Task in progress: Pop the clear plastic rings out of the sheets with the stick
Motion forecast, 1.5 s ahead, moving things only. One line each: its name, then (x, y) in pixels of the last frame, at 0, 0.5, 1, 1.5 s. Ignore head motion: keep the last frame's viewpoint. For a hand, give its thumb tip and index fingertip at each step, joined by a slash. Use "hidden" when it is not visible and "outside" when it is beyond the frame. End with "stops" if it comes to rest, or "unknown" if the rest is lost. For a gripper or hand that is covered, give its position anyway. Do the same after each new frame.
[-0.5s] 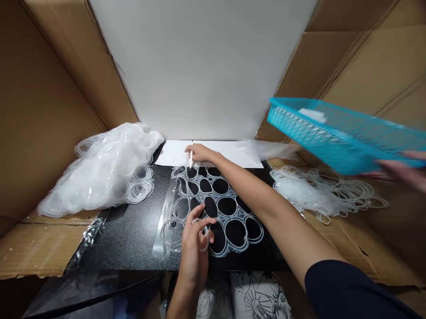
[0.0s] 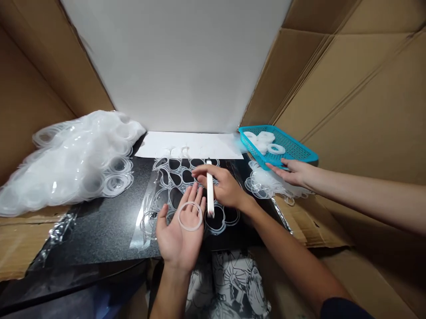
white stick: (210, 189) (237, 234) (242, 241) (243, 243)
clear plastic ring: (190, 216) (208, 217) (209, 219) (205, 220)
left hand: (170, 200)/(189, 186) (171, 202)/(200, 178) (172, 206)/(199, 178) (169, 207)/(190, 184)
right hand: (197, 180)/(191, 177) (224, 217)/(224, 206) (225, 219)/(226, 212) (225, 217)/(223, 213)

